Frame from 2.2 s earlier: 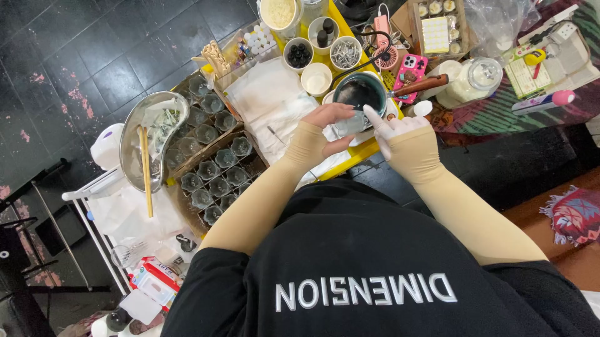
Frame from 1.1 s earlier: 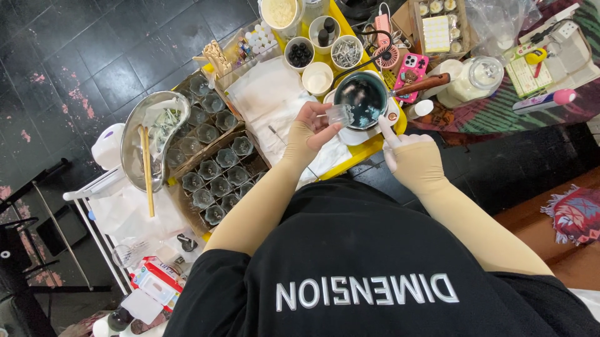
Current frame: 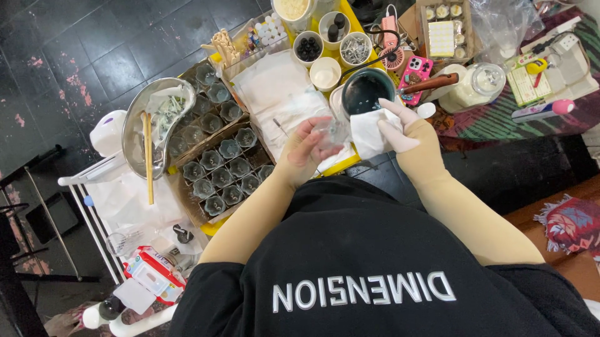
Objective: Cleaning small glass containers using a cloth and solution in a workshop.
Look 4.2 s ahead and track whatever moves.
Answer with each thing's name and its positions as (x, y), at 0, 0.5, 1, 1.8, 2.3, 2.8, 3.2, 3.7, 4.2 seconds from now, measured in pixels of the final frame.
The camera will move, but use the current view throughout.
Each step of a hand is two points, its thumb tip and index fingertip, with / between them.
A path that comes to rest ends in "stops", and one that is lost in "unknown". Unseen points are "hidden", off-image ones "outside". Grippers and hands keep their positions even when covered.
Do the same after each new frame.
small hexagonal glass: (332, 134) (308, 149) (305, 157) (306, 131) (294, 138) (307, 167) (270, 157) (263, 149) (265, 152)
white wiping cloth: (371, 133) (327, 146) (320, 147) (325, 130) (319, 124) (325, 147) (329, 149) (333, 151) (335, 153)
left hand: (316, 132)/(329, 120) (296, 142)/(309, 137) (296, 145)/(306, 143) (318, 139)/(303, 126) (311, 149)/(290, 133) (317, 177)/(316, 158) (290, 165)/(278, 151) (278, 154)/(259, 136) (287, 174)/(266, 164)
right hand: (381, 125)/(379, 103) (335, 134)/(312, 128) (322, 144)/(309, 140) (328, 137)/(326, 117) (334, 122)/(322, 117) (326, 146)/(322, 142) (325, 130)/(324, 142) (340, 134)/(328, 132) (341, 134)/(330, 137)

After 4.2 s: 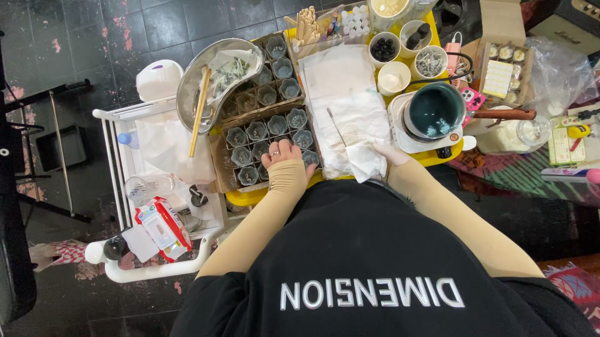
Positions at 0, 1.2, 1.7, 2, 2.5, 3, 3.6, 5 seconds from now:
small hexagonal glass: (310, 159) (306, 145) (317, 147) (356, 134) (418, 126) (426, 129) (414, 120) (428, 134)
white wiping cloth: (366, 161) (371, 160) (364, 162) (393, 168) (427, 158) (434, 156) (428, 172) (453, 163)
left hand: (312, 169)/(294, 154) (308, 152)/(294, 147) (302, 146)/(319, 138) (344, 127)/(354, 121) (408, 114)/(408, 117) (422, 127)/(426, 115) (401, 108)/(412, 108) (419, 132)/(426, 120)
right hand: (378, 144)/(365, 144) (380, 145)/(366, 147) (371, 157)/(366, 160) (391, 171)/(395, 130) (418, 159)/(443, 118) (433, 150)/(444, 122) (431, 172)/(433, 136) (461, 158)/(439, 128)

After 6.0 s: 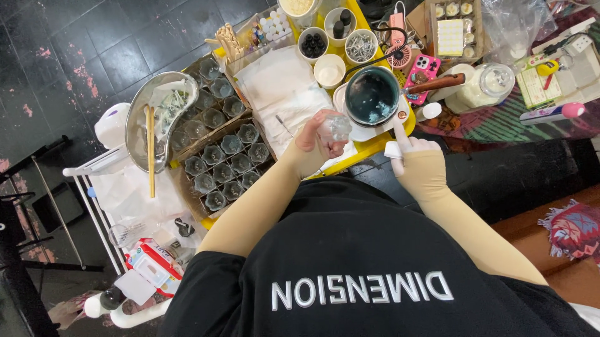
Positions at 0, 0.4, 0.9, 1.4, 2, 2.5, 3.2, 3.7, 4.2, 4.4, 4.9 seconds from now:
small hexagonal glass: (336, 129) (315, 147) (307, 145) (333, 142) (370, 128) (361, 132) (336, 145) (300, 159) (287, 152) (293, 152) (311, 151)
white wiping cloth: (393, 150) (386, 145) (344, 159) (363, 158) (395, 144) (392, 145) (398, 143) (313, 149) (303, 159) (291, 164) (314, 134)
left hand: (320, 112)/(339, 116) (303, 129)/(328, 134) (295, 143)/(300, 129) (329, 152)/(328, 127) (371, 144)/(375, 119) (361, 147)/(362, 122) (339, 164)/(333, 133) (314, 163)/(297, 144) (292, 164)/(284, 142) (301, 174)/(292, 141) (309, 164)/(300, 149)
right hand: (395, 153)/(398, 118) (393, 145)/(390, 121) (347, 155)/(332, 119) (363, 163)/(346, 134) (395, 143)/(386, 116) (398, 146)/(390, 108) (407, 142)/(407, 116) (327, 161)/(305, 139) (317, 179)/(296, 154) (299, 181)/(278, 159) (321, 153)/(315, 120)

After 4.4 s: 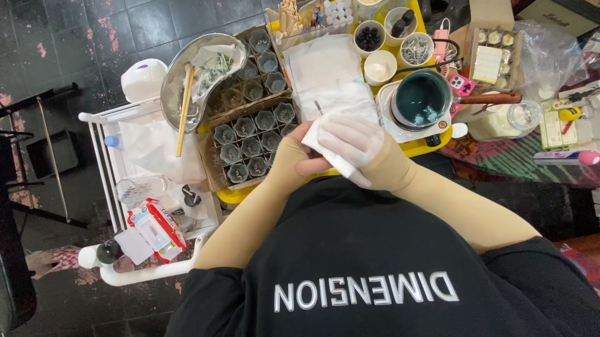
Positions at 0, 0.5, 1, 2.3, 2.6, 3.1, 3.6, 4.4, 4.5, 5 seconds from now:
small hexagonal glass: (326, 138) (347, 139) (335, 141) (331, 157) (343, 154) (299, 151) stops
white wiping cloth: (333, 145) (350, 125) (359, 144) (335, 147) (349, 127) (361, 129) (366, 137) (365, 135) (366, 135) (364, 142)
left hand: (334, 159)/(331, 125) (345, 150)/(344, 132) (337, 156)/(325, 131) (324, 146)/(333, 141) (345, 167)/(339, 147) (309, 165)/(290, 143) (273, 126)/(251, 115) (277, 122)/(255, 115) stops
right hand: (335, 164)/(322, 137) (351, 145)/(355, 111) (372, 125)/(370, 147) (345, 150)/(334, 142) (353, 121)/(348, 135) (375, 120)/(353, 115) (370, 135)/(363, 150) (370, 133)/(359, 140) stops

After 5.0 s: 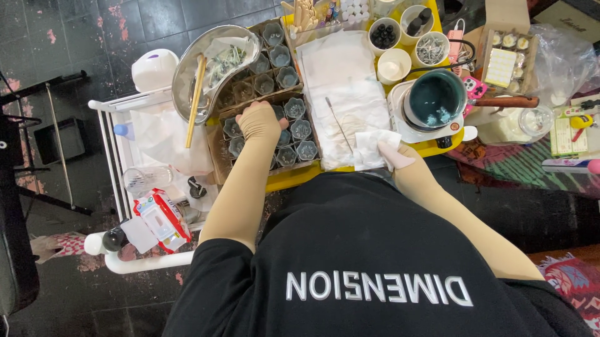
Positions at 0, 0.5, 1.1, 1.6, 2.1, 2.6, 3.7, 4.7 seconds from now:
small hexagonal glass: (277, 112) (284, 120) (410, 108) (510, 113) (493, 111) (503, 116) (492, 107) (521, 124)
white wiping cloth: (374, 149) (377, 154) (407, 173) (442, 156) (459, 154) (473, 146) (448, 147) (464, 154)
left hand: (286, 125)/(266, 116) (273, 122)/(280, 114) (377, 114)/(372, 101) (451, 128)/(442, 107) (431, 100)/(429, 105) (435, 100)/(434, 109) (430, 93)/(424, 97) (418, 116)/(414, 120)
right hand: (384, 143)/(370, 148) (379, 151)/(368, 150) (404, 173)/(422, 123) (439, 152)/(476, 112) (451, 152)/(484, 108) (467, 146)/(483, 106) (454, 135)/(460, 106) (461, 148)/(464, 105)

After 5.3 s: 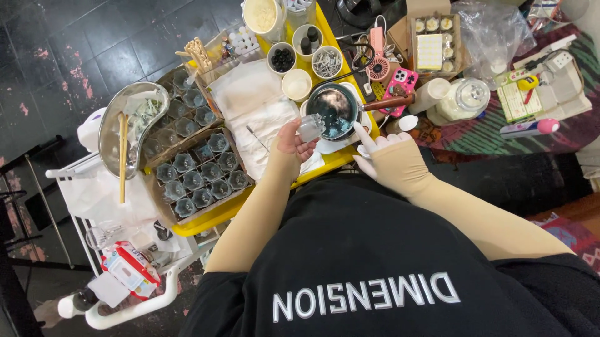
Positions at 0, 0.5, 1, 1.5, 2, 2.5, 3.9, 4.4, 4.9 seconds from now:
small hexagonal glass: (311, 127) (308, 122) (318, 127) (317, 123) (323, 131) (311, 118) (315, 128) (316, 124) (315, 121)
white wiping cloth: (364, 152) (347, 159) (333, 150) (343, 154) (344, 145) (354, 154) (338, 164) (339, 155) (340, 157)
left hand: (295, 120)/(303, 120) (290, 110)/(309, 117) (306, 115)/(315, 119) (303, 112)/(314, 116) (319, 135)/(321, 118) (302, 117)/(303, 108) (317, 144)/(308, 124) (315, 141)/(314, 122) (316, 136)/(315, 119)
right hand: (358, 160)/(359, 125) (342, 158)/(345, 119) (320, 151)/(330, 109) (335, 156)/(342, 114) (331, 158)/(332, 113) (341, 166)/(346, 121) (330, 164)/(332, 124) (330, 156)/(335, 114) (333, 157)/(331, 125)

